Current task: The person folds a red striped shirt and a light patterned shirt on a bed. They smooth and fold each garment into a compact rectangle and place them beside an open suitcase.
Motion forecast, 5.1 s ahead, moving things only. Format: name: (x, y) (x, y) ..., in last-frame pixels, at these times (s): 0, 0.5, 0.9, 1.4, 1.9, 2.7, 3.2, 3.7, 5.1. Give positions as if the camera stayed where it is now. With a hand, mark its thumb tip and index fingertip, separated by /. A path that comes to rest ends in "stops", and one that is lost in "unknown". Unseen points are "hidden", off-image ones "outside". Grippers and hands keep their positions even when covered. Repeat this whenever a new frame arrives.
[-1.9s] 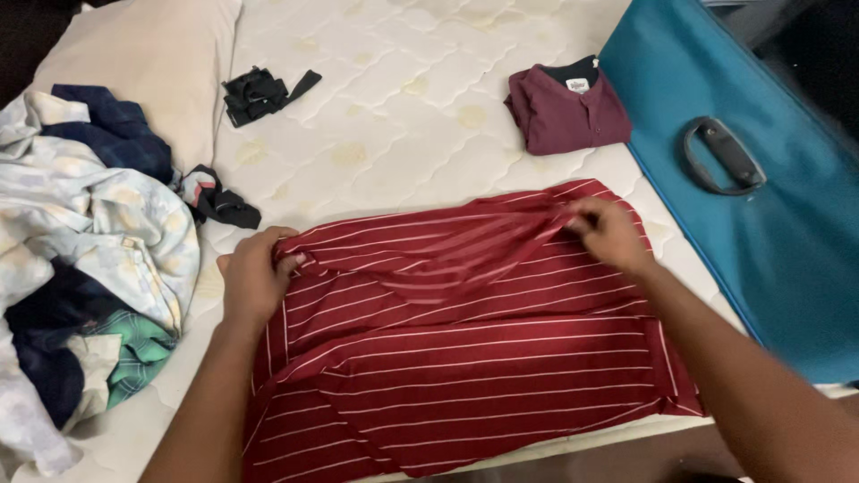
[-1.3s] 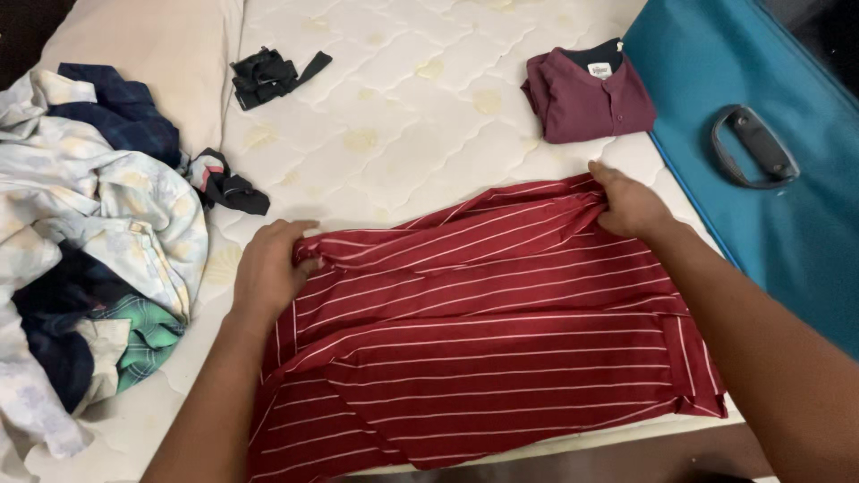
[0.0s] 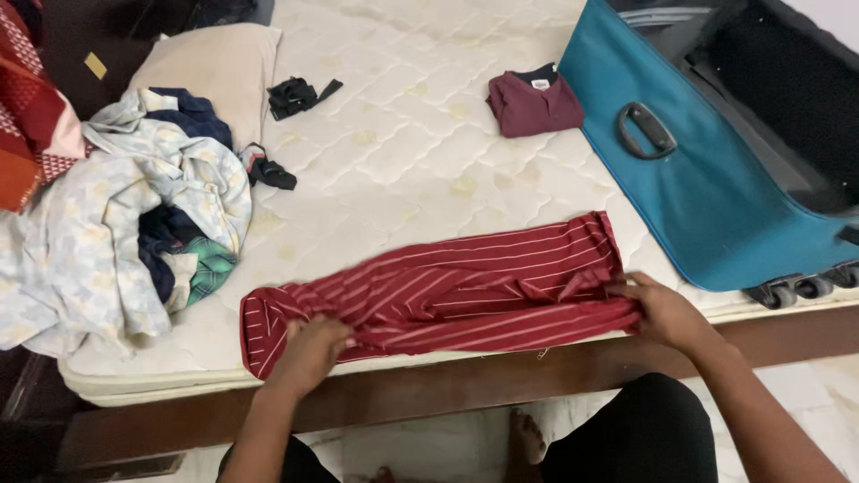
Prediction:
red striped shirt: (450, 293) (451, 300) (441, 297) (442, 295) (440, 304) (443, 300) (446, 300) (438, 293) (430, 298)
left hand: (344, 339)/(353, 336) (326, 357)/(344, 340) (320, 329)/(293, 345) (312, 323)/(309, 318) (316, 357)/(303, 352) (386, 378)/(377, 353) (339, 322)/(335, 329) (344, 269)/(341, 269) (416, 305)/(382, 266)
right hand: (629, 325)/(600, 285) (636, 317)/(614, 290) (603, 303)/(597, 281) (598, 298)/(590, 282) (613, 338)/(604, 308) (609, 334)/(613, 312) (591, 311)/(581, 287) (577, 247)/(593, 221) (576, 257)/(582, 231)

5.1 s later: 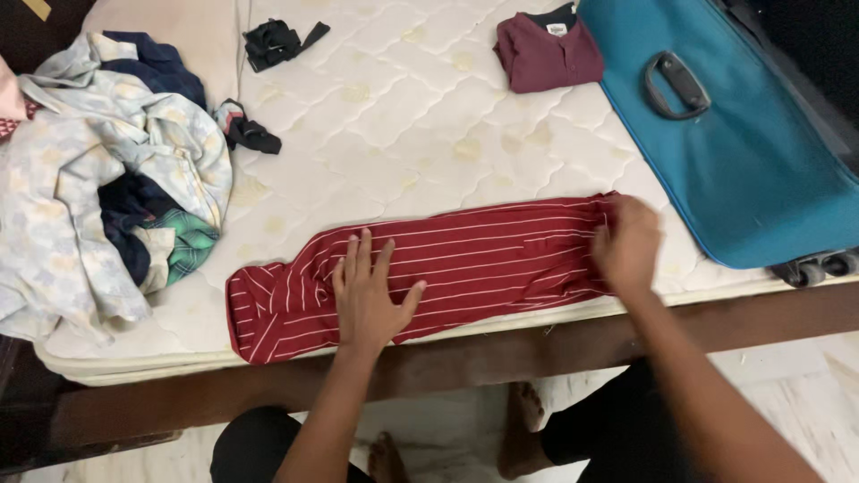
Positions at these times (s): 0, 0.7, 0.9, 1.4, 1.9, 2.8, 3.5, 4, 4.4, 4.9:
red striped shirt: (436, 272) (441, 268) (438, 272) (433, 272) (515, 264) (540, 253) (548, 254) (542, 262) (509, 295) (501, 293)
left hand: (422, 281)/(383, 237) (320, 280)/(291, 268) (271, 323)/(224, 345) (260, 318)/(254, 314) (462, 268)/(448, 235) (435, 287)/(423, 274) (472, 249)/(459, 244) (480, 259)/(471, 251) (435, 306)/(430, 308) (418, 295)/(417, 294)
right hand: (603, 227)/(612, 197) (506, 318)/(517, 282) (483, 333)/(488, 302) (482, 354)/(481, 324) (427, 328)/(462, 246) (619, 281)/(634, 262) (640, 254)/(679, 251) (572, 260)/(588, 229) (539, 261)/(546, 214) (538, 243)/(550, 219)

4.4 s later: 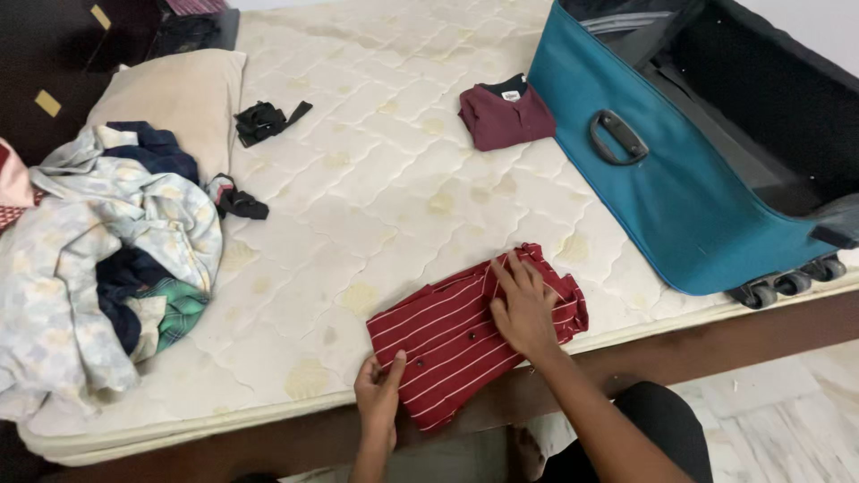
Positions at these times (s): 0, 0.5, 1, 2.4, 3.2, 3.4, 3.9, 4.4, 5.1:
red striped shirt: (470, 335) (463, 334) (468, 332) (480, 326) (478, 319) (479, 315) (418, 292) (454, 302) (446, 305)
left hand: (402, 351)/(399, 354) (386, 341)/(387, 341) (383, 339)/(392, 344) (414, 353)/(385, 339) (384, 346)/(400, 342) (348, 362)/(396, 339) (327, 294)/(342, 262) (432, 317)/(408, 283) (376, 322)/(340, 318)
right hand: (494, 302)/(496, 259) (493, 285)/(503, 263) (505, 249)/(509, 250) (562, 317)/(586, 308) (428, 367)/(444, 330) (396, 366)/(428, 310) (434, 269)/(428, 239) (556, 301)/(556, 293) (513, 320)/(523, 301)

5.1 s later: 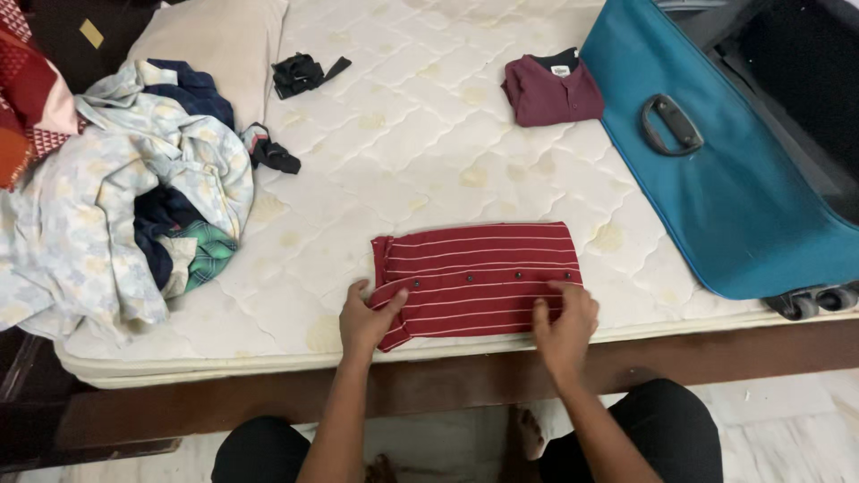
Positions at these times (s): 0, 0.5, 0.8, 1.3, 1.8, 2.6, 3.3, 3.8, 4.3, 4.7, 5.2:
red striped shirt: (472, 282) (474, 276) (482, 278) (485, 283) (497, 270) (601, 262) (524, 270) (446, 265) (438, 267) (430, 273) (430, 279)
left hand: (401, 292)/(365, 284) (390, 267)/(383, 267) (395, 259)/(400, 268) (413, 270)/(402, 270) (484, 228)/(474, 220) (409, 278)/(382, 267) (385, 255)/(369, 235) (382, 254)/(409, 251) (393, 274)/(382, 236) (367, 255)/(360, 238) (414, 266)/(385, 237)
right hand: (540, 304)/(553, 285) (539, 331)/(530, 301) (577, 316)/(564, 299) (573, 294)/(575, 282) (476, 328)/(524, 241) (753, 217)/(784, 197) (678, 262)/(680, 254) (409, 318)/(418, 272) (418, 323)/(420, 285) (497, 280)/(502, 264) (504, 277)/(532, 275)

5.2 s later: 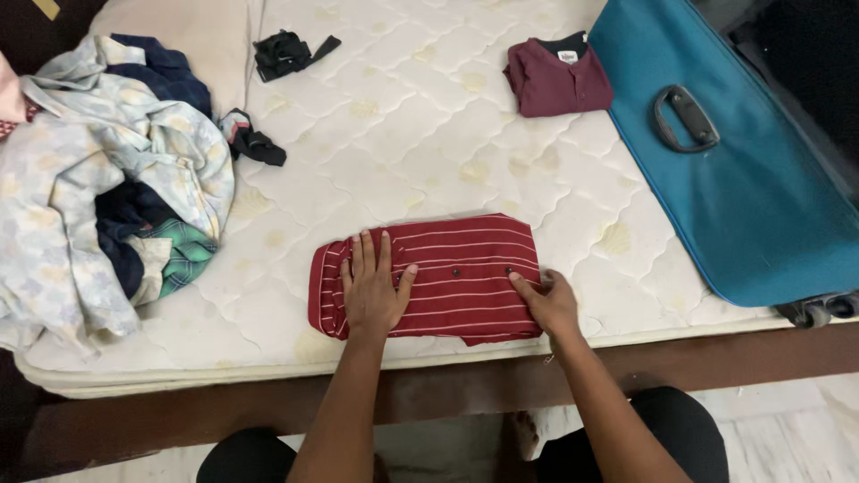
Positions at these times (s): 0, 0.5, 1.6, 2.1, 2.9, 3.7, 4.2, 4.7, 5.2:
red striped shirt: (432, 278) (450, 285) (410, 285) (401, 281) (398, 285) (403, 288) (395, 276) (471, 326) (547, 310)
left hand: (415, 265)/(383, 233) (444, 285)/(421, 249) (448, 357)/(443, 308) (395, 323)/(380, 295) (397, 279)/(378, 246) (398, 278)/(372, 248) (335, 287)/(390, 251) (362, 315)/(415, 260) (473, 279)/(477, 272)
right hand: (512, 277)/(540, 273) (533, 290)/(541, 280) (364, 303)/(373, 271) (381, 302)/(371, 282) (406, 292)/(415, 257) (415, 288)/(469, 258) (417, 341)/(408, 293) (550, 296)/(578, 273) (591, 301)/(597, 280)

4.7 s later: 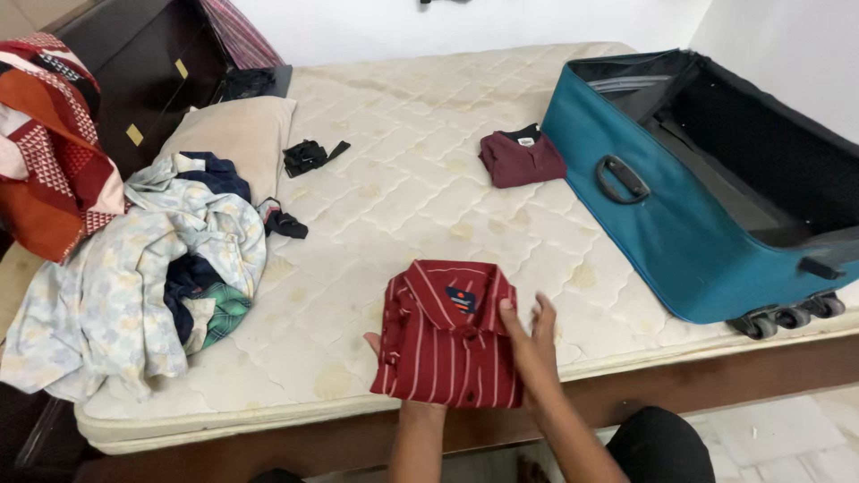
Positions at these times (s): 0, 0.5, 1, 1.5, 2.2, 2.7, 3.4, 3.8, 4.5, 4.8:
red striped shirt: (450, 335) (509, 322) (530, 276) (566, 209) (554, 194) stops
light patterned shirt: (137, 266) (137, 266) (137, 266) (137, 266) (137, 266) (137, 266) (137, 266) (131, 271) (223, 299) (352, 357)
left hand: (366, 332)/(405, 290) (449, 300)/(456, 302) (498, 281)/(474, 270) (538, 208)/(515, 201) (502, 297)/(481, 285) (440, 343)/(422, 330) (211, 309)/(188, 304) (131, 312)/(95, 300) (336, 292)/(336, 282) (456, 365)/(459, 354)
right hand: (502, 303)/(527, 290) (538, 309)/(546, 297) (583, 287)/(579, 268) (603, 222)/(615, 208) (517, 309)/(528, 289) (453, 360)/(470, 330) (388, 391)/(395, 353) (389, 396)/(394, 355) (407, 375)/(408, 355) (462, 332)/(442, 344)

